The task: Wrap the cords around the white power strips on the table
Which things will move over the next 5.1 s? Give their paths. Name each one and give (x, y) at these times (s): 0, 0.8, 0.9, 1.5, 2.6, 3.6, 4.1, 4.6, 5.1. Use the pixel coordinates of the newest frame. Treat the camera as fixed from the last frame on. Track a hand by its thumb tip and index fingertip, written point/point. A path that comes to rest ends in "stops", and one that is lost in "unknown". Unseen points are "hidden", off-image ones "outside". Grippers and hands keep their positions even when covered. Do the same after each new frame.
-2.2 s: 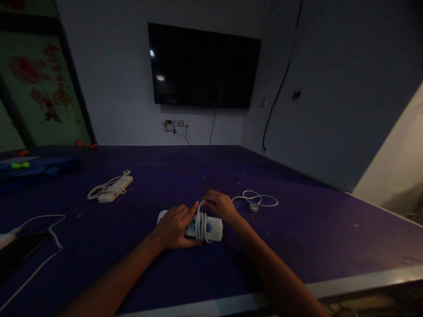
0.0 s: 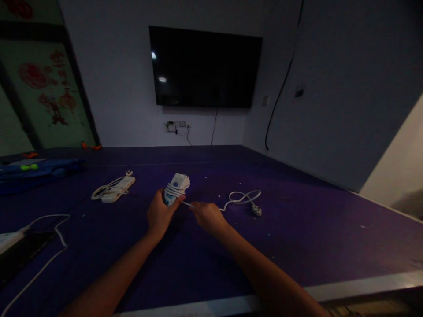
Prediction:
white and blue power strip with cord: (172, 194) (183, 196) (182, 196) (184, 198) (185, 208) (186, 214) (196, 231) (197, 231) (199, 226)
left hand: (182, 196)/(167, 191) (186, 207)/(174, 182) (187, 206)/(174, 182) (186, 206)/(179, 184) (191, 215)/(184, 195) (190, 224)/(188, 203) (197, 249)/(200, 219) (198, 252)/(200, 205) (202, 247)/(200, 202)
right hand: (191, 210)/(192, 210) (199, 205)/(197, 203) (199, 205)/(198, 203) (195, 210)/(195, 206) (193, 218)/(189, 217) (204, 197)/(204, 197) (200, 205)/(201, 204) stops

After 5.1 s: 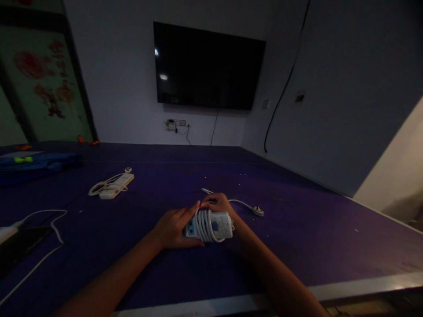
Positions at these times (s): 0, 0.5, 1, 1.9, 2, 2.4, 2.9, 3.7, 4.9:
white and blue power strip with cord: (199, 225) (197, 217) (189, 204) (168, 197) (169, 197) (175, 196) (181, 199) (183, 208) (167, 199)
left hand: (202, 247)/(200, 201) (201, 236)/(196, 198) (195, 211)/(190, 198) (164, 185)/(176, 197) (168, 186)/(176, 198) (180, 193)/(176, 197) (184, 204)/(175, 191) (193, 221)/(182, 196) (177, 206)/(165, 190)
right hand: (199, 205)/(201, 206) (202, 203)/(203, 206) (196, 207)/(193, 210) (203, 197)/(205, 199) (204, 196)/(205, 197) (196, 204)/(199, 203) (193, 210)/(197, 210) (190, 221)/(199, 216) (219, 192)/(219, 198)

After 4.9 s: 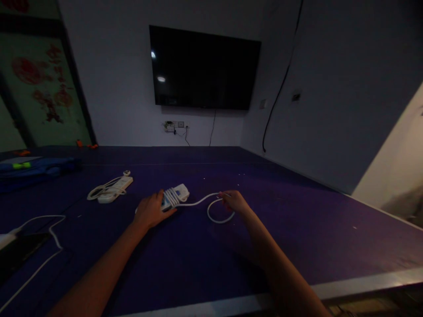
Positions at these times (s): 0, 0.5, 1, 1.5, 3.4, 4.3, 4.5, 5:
white and blue power strip with cord: (166, 201) (188, 225) (198, 236) (199, 236) (191, 213) (175, 194) (172, 194) (179, 198)
left hand: (175, 208)/(164, 193) (192, 245)/(191, 212) (203, 268)/(202, 225) (201, 260)/(202, 222) (197, 234)/(187, 196) (183, 200)/(174, 195) (180, 197)/(172, 195) (184, 203)/(168, 189)
right hand: (218, 193)/(218, 199) (225, 182)/(230, 185) (231, 182)/(234, 190) (234, 183)/(234, 191) (194, 212)/(191, 197) (190, 209)/(190, 212) (188, 211)/(189, 213) (189, 214)/(189, 214)

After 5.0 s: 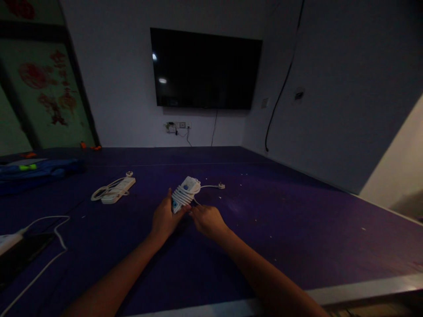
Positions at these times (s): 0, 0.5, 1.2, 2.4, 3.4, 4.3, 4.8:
white and blue power strip with cord: (181, 198) (185, 199) (184, 200) (176, 198) (203, 233) (206, 230) (187, 202)
left hand: (186, 203)/(170, 190) (187, 208)/(176, 188) (185, 210)/(176, 187) (181, 206)/(169, 188) (202, 256)/(203, 207) (206, 254)/(201, 207) (192, 216)/(181, 195)
right hand: (191, 215)/(192, 215) (196, 211)/(196, 211) (193, 214)/(194, 215) (195, 209)/(198, 208) (199, 217)/(210, 211) (200, 208)/(200, 215) (196, 210)/(193, 213)

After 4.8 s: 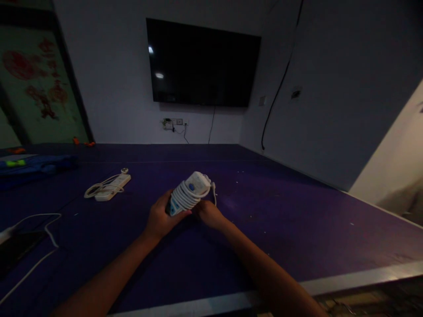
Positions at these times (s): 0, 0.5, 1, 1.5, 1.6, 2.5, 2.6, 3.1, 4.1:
white and blue power strip with cord: (183, 199) (166, 187) (173, 193) (185, 206) (187, 206) (192, 221) (192, 218) (189, 220) (200, 228)
left hand: (188, 213)/(177, 192) (170, 190)/(166, 192) (179, 198)/(170, 195) (186, 212)/(182, 198) (186, 214)/(185, 200) (198, 238)/(194, 215) (196, 235)/(191, 210) (190, 236)/(188, 210) (201, 257)/(197, 215)
right hand: (192, 207)/(189, 209) (194, 201)/(197, 204) (187, 209)/(192, 210) (188, 212)/(196, 212) (186, 213)/(195, 213) (188, 214)/(194, 209) (194, 215)/(200, 206) (215, 219)/(218, 214) (198, 200)/(201, 202)

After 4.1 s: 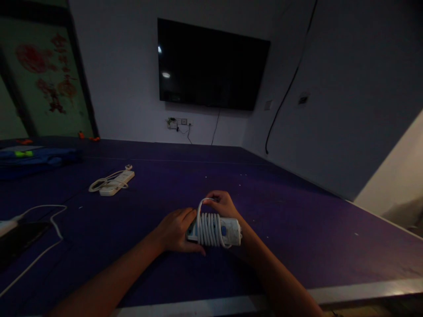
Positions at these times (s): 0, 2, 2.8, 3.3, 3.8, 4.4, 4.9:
white and blue power strip with cord: (204, 229) (195, 208) (170, 187) (179, 191) (180, 193) (177, 193) (220, 181)
left hand: (204, 258)/(201, 216) (200, 227)/(187, 199) (178, 193)/(161, 182) (178, 194)/(171, 183) (186, 199)/(180, 192) (182, 194)/(176, 193) (186, 201)/(182, 194)
right hand: (202, 201)/(205, 203) (196, 209)/(193, 202) (192, 213)/(184, 205) (197, 207)/(191, 206) (199, 203)/(192, 202) (186, 216)/(183, 199) (223, 195)/(225, 181)

